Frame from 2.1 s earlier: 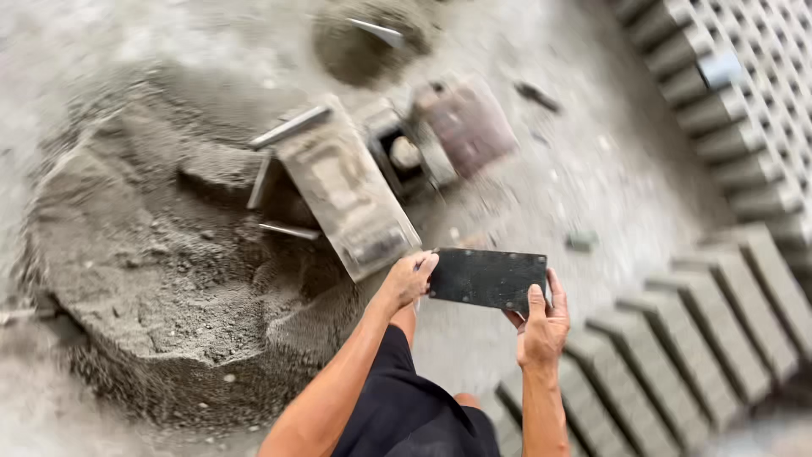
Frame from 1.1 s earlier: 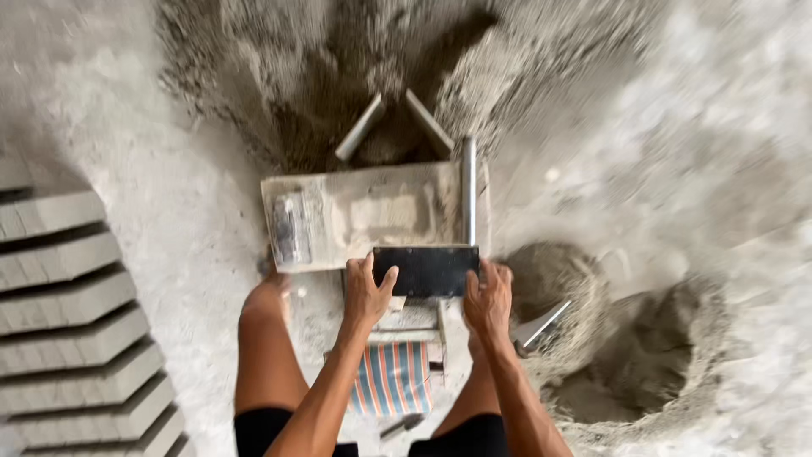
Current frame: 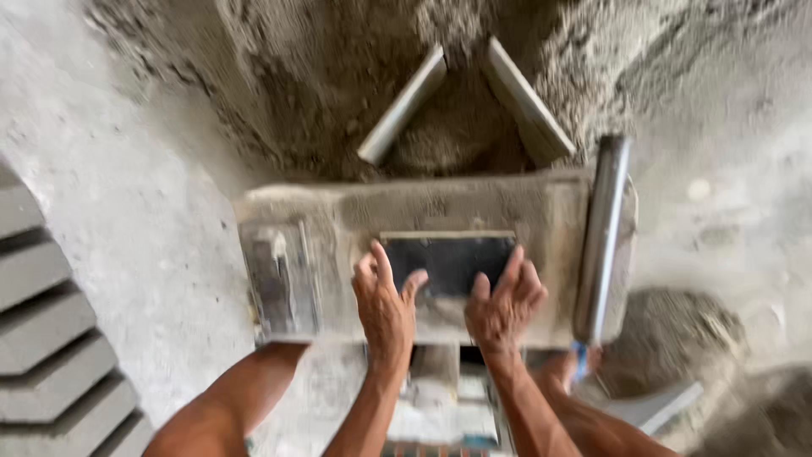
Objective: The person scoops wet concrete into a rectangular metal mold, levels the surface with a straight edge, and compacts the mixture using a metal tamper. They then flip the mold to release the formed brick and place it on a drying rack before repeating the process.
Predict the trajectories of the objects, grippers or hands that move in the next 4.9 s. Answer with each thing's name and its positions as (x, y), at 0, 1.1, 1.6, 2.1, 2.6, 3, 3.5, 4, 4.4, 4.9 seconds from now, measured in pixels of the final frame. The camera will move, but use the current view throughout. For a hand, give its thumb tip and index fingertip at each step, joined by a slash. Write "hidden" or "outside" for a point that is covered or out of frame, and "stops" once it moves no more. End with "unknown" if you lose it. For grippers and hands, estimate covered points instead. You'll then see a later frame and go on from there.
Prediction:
black rectangular base plate: (449, 264) (452, 282) stops
rectangular metal brick mold with handles: (438, 371) (438, 371) (449, 343) (457, 414) (458, 256) (462, 262) stops
small metal scraper: (402, 104) (402, 104) (402, 104) (402, 104) (402, 104) (402, 104) (415, 35) (396, 77) (368, 110) (376, 87)
small metal scraper: (529, 102) (529, 102) (529, 102) (529, 102) (529, 102) (529, 102) (546, 64) (511, 84) (500, 86) (502, 80)
left hand: (429, 281)/(378, 250) (374, 387)/(390, 371) (376, 329)/(375, 328) (323, 396)/(341, 397) (313, 267)/(333, 275) (322, 200)/(319, 190) (394, 66)/(394, 61) (371, 89)/(376, 88) (365, 138)/(363, 135) (375, 128)/(371, 117)
right hand: (483, 281)/(520, 255) (484, 418)/(493, 405) (520, 347)/(521, 339) (600, 426)/(569, 420) (605, 265)/(577, 259) (604, 237)/(606, 231) (578, 79)/(578, 78) (540, 91)/(539, 97) (501, 99)/(503, 128) (500, 106)/(492, 128)

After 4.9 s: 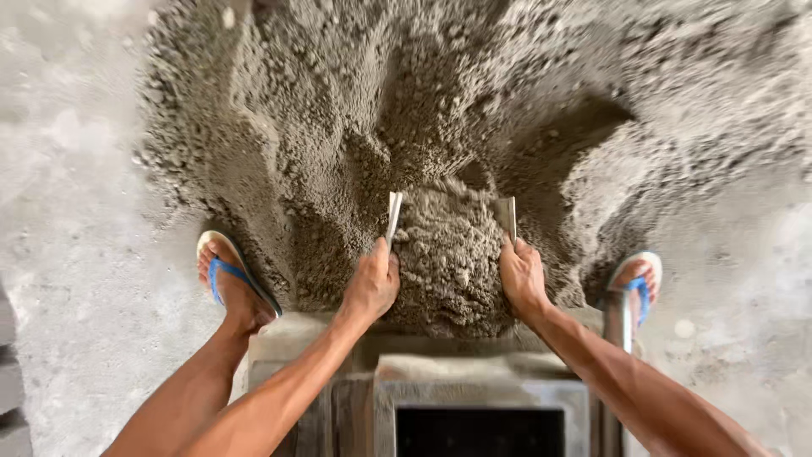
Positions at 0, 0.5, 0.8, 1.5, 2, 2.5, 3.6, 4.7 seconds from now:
small metal scraper: (392, 226) (400, 296) (420, 347) outside (435, 229) (398, 221) (403, 411) (425, 395)
small metal scraper: (506, 226) (618, 311) (614, 375) outside (526, 320) (441, 287) outside outside
left hand: (393, 265)/(388, 252) (404, 361)/(401, 335) (412, 404)/(407, 389) outside (412, 266)/(414, 252) (383, 255)/(382, 241) outside/(383, 442) outside/(396, 421)
right hand: (507, 248)/(499, 264) (614, 346)/(584, 376) (638, 422)/(612, 446) outside (570, 340)/(565, 336) (469, 294)/(473, 298) outside outside

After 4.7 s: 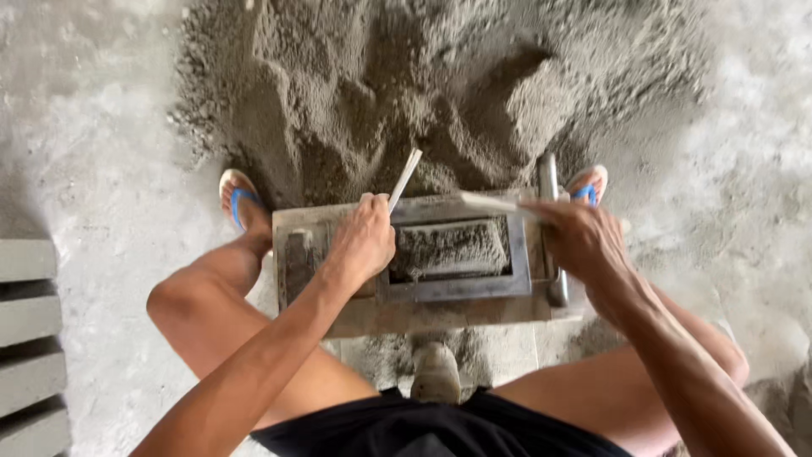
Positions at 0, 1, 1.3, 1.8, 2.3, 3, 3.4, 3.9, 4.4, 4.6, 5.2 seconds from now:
small metal scraper: (402, 183) (450, 229) (327, 250) (413, 113) (408, 157) stops
small metal scraper: (505, 207) (448, 266) (588, 252) (471, 113) (482, 140) stops
steel tamping rod: (553, 228) (553, 228) (553, 228) (553, 228) (553, 228) (553, 228) (553, 228) (553, 228) (551, 227) (558, 225) (578, 264)
wooden press block with handle: hidden hidden hidden hidden hidden (249, 396) (238, 382) (276, 250) (465, 241) (465, 239) (457, 255)
left hand: (387, 236)/(385, 214) (407, 245)/(430, 237) (321, 285)/(310, 261) (396, 141)/(399, 126) (325, 138)/(335, 105) (272, 374)/(243, 371) (248, 382)/(231, 376) (312, 256)/(288, 218) (519, 273)/(490, 227) (512, 271)/(489, 228) (492, 281)/(471, 214)
right hand: (550, 223)/(526, 216) (498, 262)/(485, 266) (596, 284)/(597, 287) (489, 130)/(495, 128) (429, 139)/(433, 118) (173, 396)/(189, 381) (162, 379)/(167, 372) (542, 202)/(539, 188) (539, 224)/(562, 226) (552, 220)/(562, 221) (566, 238)/(545, 273)

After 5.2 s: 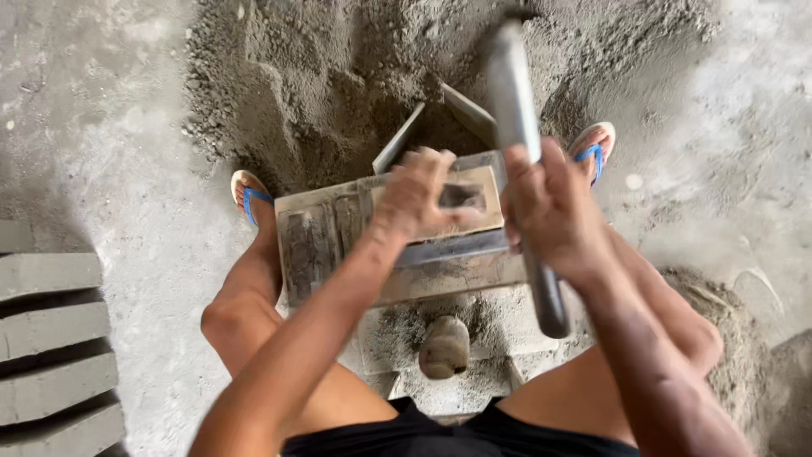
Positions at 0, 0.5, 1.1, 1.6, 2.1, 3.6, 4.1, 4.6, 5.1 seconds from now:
steel tamping rod: (528, 178) (476, 203) (481, 249) (473, 252) (471, 248) (458, 249) (566, 225) (545, 183) (546, 182)
left hand: (473, 227)/(449, 167) (404, 255)/(392, 187) (402, 255)/(393, 190) (407, 253)/(393, 190) (408, 252)/(394, 191) (405, 256)/(393, 188) (457, 226)/(447, 183) stops
right hand: (512, 154)/(502, 195) (454, 209)/(472, 215) (452, 210)/(452, 235) (446, 213)/(449, 245) (440, 213)/(451, 250) (445, 225)/(446, 250) (553, 185)/(554, 220) (539, 204)/(535, 182) (537, 201)/(534, 188)

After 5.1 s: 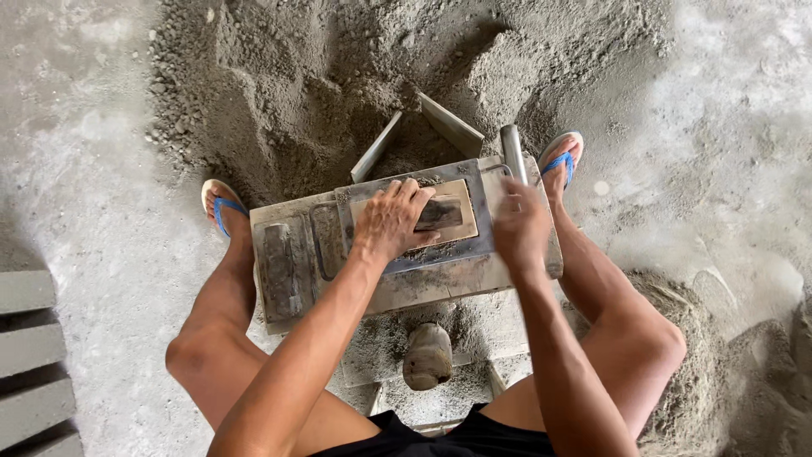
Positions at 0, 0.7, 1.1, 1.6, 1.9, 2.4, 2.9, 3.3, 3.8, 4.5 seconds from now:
steel tamping rod: (523, 197) (545, 204) (498, 208) (493, 203) (493, 203) (493, 203) (493, 203) (493, 201) (493, 199) (488, 219)
wooden press block with handle: (414, 218) (426, 216) (422, 217) (406, 221) (398, 220) (402, 209) (112, 385) (240, 441) hidden hidden
left hand: (440, 243)/(429, 203) (471, 239)/(455, 192) (443, 243)/(425, 202) (428, 226)/(423, 212) (432, 238)/(418, 212) (414, 206)/(421, 193) (158, 398)/(106, 380) (258, 414)/(232, 415) (369, 216)/(365, 193) (441, 223)/(421, 190)
right hand: (514, 215)/(511, 202) (551, 242)/(553, 258) (497, 280)/(509, 275) (427, 229)/(429, 187) (442, 222)/(440, 208) (448, 225)/(450, 194) (132, 391)/(110, 366) (214, 413)/(207, 395) (454, 231)/(461, 204) (511, 207)/(501, 180)

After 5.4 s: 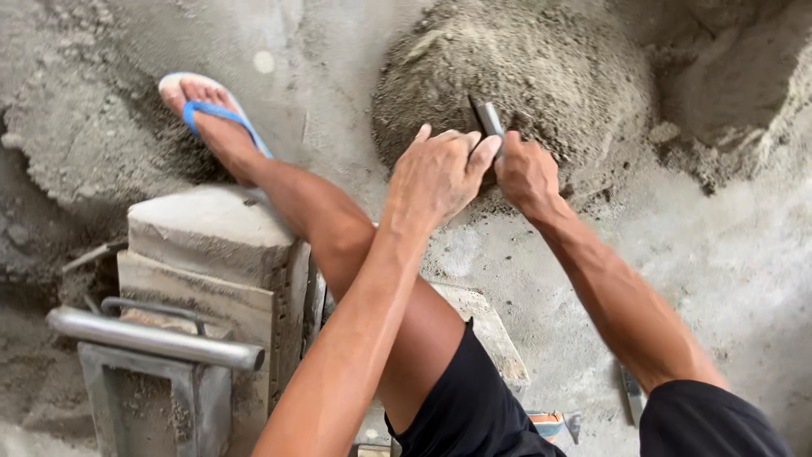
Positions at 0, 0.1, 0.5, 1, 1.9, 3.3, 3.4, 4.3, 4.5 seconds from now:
wide steel scraper blade: (488, 121) (531, 158) (469, 237) (499, 217) (136, 423) (99, 368) (42, 389) (471, 130) (514, 234)
left hand: (499, 150)/(478, 144) (501, 149)/(478, 147) (510, 150)/(488, 163) (488, 144)/(471, 155) outside outside outside (289, 319)/(278, 261) (480, 210)/(471, 175)
right hand: (504, 166)/(510, 159) (538, 176)/(548, 166) (467, 252)/(481, 260) (493, 234)/(503, 232) (159, 441)/(164, 410) (105, 375)/(94, 347) (43, 396)/(37, 362) (497, 166)/(508, 142) (524, 237)/(542, 224)

